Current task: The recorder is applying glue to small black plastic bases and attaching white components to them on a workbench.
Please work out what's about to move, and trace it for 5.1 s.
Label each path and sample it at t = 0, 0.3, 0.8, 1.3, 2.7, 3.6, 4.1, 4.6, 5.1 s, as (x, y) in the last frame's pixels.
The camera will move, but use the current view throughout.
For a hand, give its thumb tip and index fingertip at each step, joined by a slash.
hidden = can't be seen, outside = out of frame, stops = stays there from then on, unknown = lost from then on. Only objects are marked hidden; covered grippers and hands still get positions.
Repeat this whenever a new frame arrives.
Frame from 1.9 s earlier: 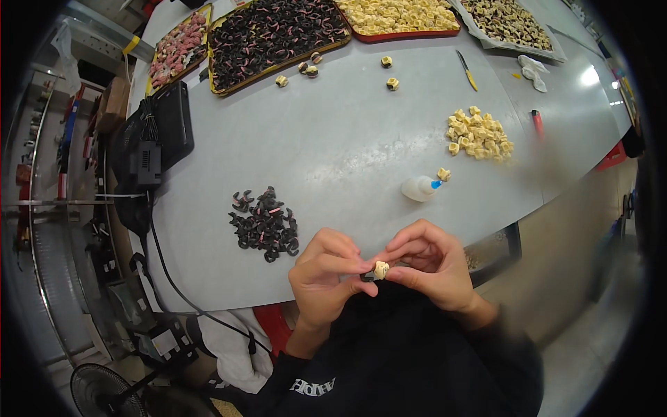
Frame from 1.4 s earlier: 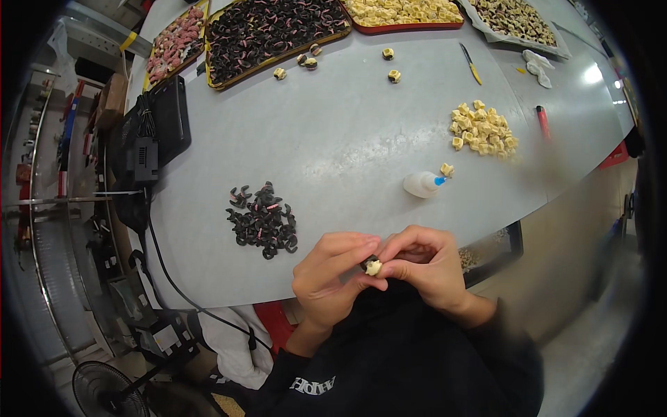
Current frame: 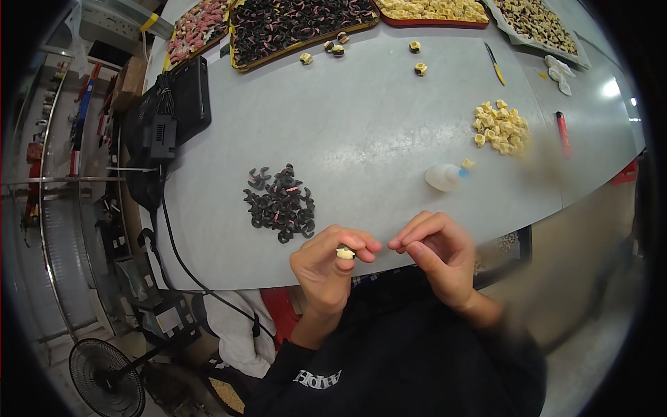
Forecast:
glue bottle with blue nozzle: (443, 177) (443, 177) (443, 177) (443, 177) (468, 185) stops
cream toy head with black base: (345, 252) (349, 251) (363, 223) (321, 67) stops
curved black plastic base: hidden hidden hidden (285, 237) (391, 231) (396, 231) stops
left hand: (349, 259)/(364, 242) (358, 266)/(361, 240) (378, 232)/(355, 197) (282, 251)/(269, 239) (393, 244)/(375, 226) (395, 244)/(370, 232) (403, 245)/(364, 235) unknown
right hand: (412, 248)/(411, 241) (413, 248)/(411, 242) (415, 246)/(412, 241) (468, 241)/(485, 218) (495, 169)/(470, 168) (484, 178)/(460, 178) (485, 178)/(462, 177) (488, 177)/(463, 176) (485, 177)/(469, 180)

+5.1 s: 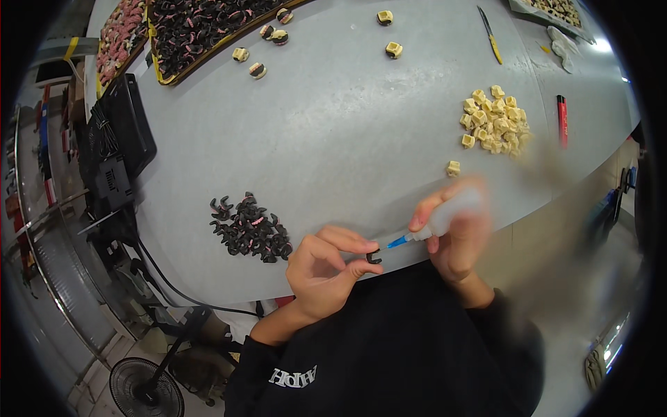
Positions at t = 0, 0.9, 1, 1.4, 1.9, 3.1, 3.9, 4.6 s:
glue bottle with blue nozzle: (448, 214) (452, 217) (460, 215) (458, 202) (445, 200) stops
cream toy head: (453, 168) (453, 168) (453, 168) (453, 168) (453, 168) (398, 286) (395, 292) (392, 276)
curved black plastic base: (373, 257) (373, 258) (371, 258) (369, 257) (364, 255) (381, 288) (385, 288) (385, 274)
left hand: (376, 263)/(342, 265) (379, 264)/(338, 263) (378, 265)/(337, 264) (375, 262)/(336, 263) (371, 262)/(328, 261) (388, 289)/(349, 291) (389, 287)/(362, 291) (380, 290)/(367, 270)
right hand: (471, 211)/(452, 195) (473, 216)/(452, 195) (482, 216)/(463, 192) (438, 207)/(475, 189) (435, 221)/(467, 194) (399, 291)/(406, 274) (395, 288)/(390, 262) (396, 273)/(380, 260)

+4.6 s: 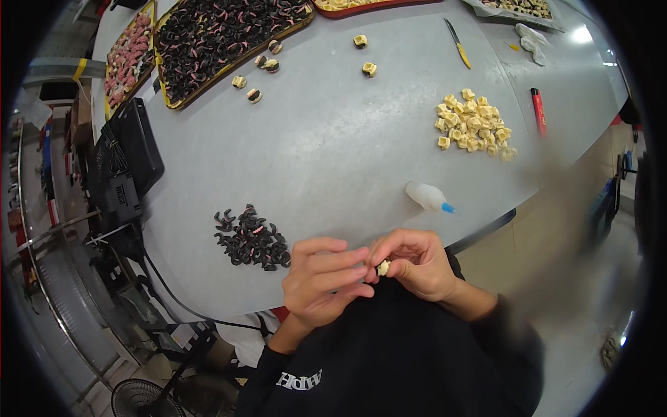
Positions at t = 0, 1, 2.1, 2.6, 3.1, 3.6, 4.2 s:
cream toy head: (382, 268) (330, 171) (259, 75) stops
curved black plastic base: hidden hidden (261, 278) (339, 258) (332, 246) (335, 244) (351, 251)
left hand: (376, 289)/(359, 267) (301, 274)/(281, 268) (269, 276)/(254, 273) (340, 260)/(333, 250) (335, 251)/(324, 247) (344, 246)/(328, 251) (361, 255)/(342, 249)
right hand: (388, 269)/(372, 259) (352, 233)/(347, 188) (436, 204)/(456, 173) (428, 211)/(434, 173) (418, 224)/(430, 183) (423, 215)/(423, 168) (442, 214)/(436, 182)

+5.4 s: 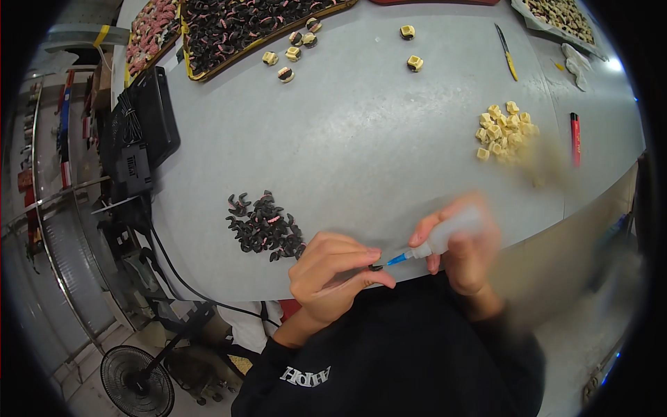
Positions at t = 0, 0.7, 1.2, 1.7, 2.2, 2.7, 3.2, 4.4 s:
glue bottle with blue nozzle: (450, 232) (453, 231) (456, 229) (457, 227) (465, 223) (447, 210) (436, 206) (436, 206)
cream toy head: (483, 153) (483, 153) (483, 153) (483, 153) (483, 153) (483, 153) (485, 155) (357, 279)
curved black plastic base: (375, 266) (375, 266) (378, 264) (375, 263) (363, 263) (353, 264) (356, 265) (353, 272)
left hand: (393, 278)/(372, 255) (393, 277)/(373, 254) (395, 278)/(375, 252) (393, 279)/(374, 251) (384, 278)/(364, 247) (381, 282)/(354, 251) (382, 281)/(353, 255) (369, 300)/(358, 258)

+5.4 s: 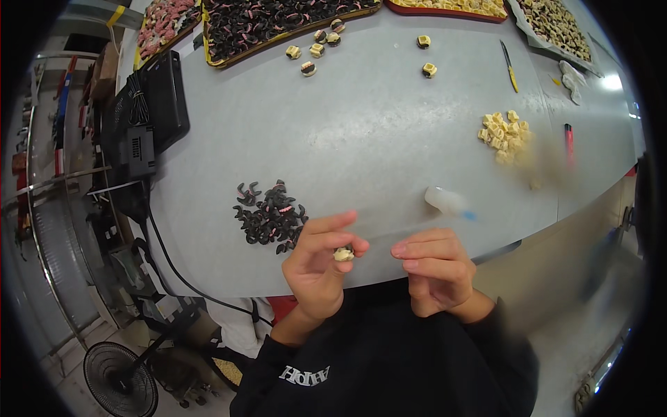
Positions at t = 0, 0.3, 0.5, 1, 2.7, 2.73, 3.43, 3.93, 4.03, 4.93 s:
glue bottle with blue nozzle: (446, 201) (446, 201) (446, 201) (446, 201) (446, 201) (446, 201) (446, 201) (443, 199) (443, 199) (460, 224)
cream toy head: (343, 254) (338, 266) (342, 284) (354, 277) (227, 74) stops
curved black plastic base: hidden hidden hidden hidden hidden hidden (310, 245) (312, 246) (311, 245) (360, 262)
left hand: (348, 258)/(342, 235) (342, 271)/(338, 252) (342, 284)/(342, 266) (346, 295)/(359, 259) (300, 244)/(277, 220) (293, 255)/(276, 235) (312, 256)/(300, 237) (312, 256)/(306, 241) (309, 254)/(302, 239) (366, 271)/(354, 252)
right hand: (414, 261)/(411, 262) (414, 259)/(413, 260) (416, 262)/(413, 262) (400, 272)/(401, 267) (457, 270)/(471, 258) (460, 271)/(473, 258) (458, 247)/(491, 221) (438, 211)/(454, 179) (436, 211)/(445, 184) (469, 235)/(474, 200)

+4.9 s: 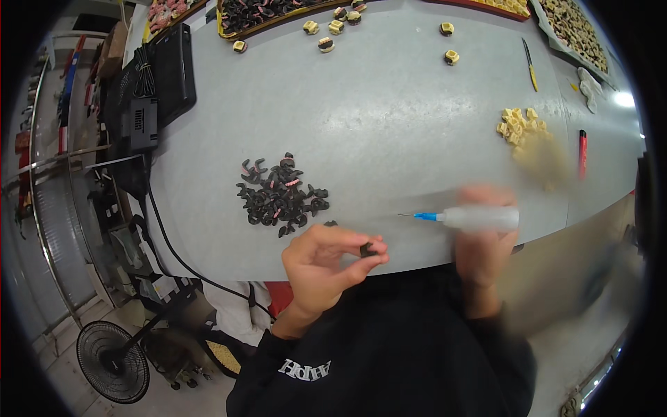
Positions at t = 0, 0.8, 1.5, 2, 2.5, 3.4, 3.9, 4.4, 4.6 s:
glue bottle with blue nozzle: (475, 218) (474, 225) (475, 225) (478, 223) (477, 222) (461, 192) (467, 195) stops
cream toy head: hidden hidden hidden hidden hidden (519, 155) (517, 152) (520, 267) (440, 282)
curved black plastic base: (368, 250) (392, 255) (392, 257) (395, 257) (394, 257) (377, 252) (379, 252) (386, 262) (390, 269)
left hand: (373, 261)/(363, 240) (397, 255)/(395, 240) (395, 255)/(395, 241) (399, 257)/(396, 242) (398, 255)/(395, 241) (377, 253)/(380, 238) (382, 252)/(379, 236) (395, 268)/(388, 248) (398, 279)/(394, 253)
right hand: (485, 230)/(489, 195) (499, 228)/(474, 206) (499, 229)/(474, 208) (501, 231)/(478, 207) (499, 229)/(478, 207) (448, 210)/(471, 181) (511, 160)/(527, 152) (526, 265)/(538, 252) (443, 286)/(438, 269)

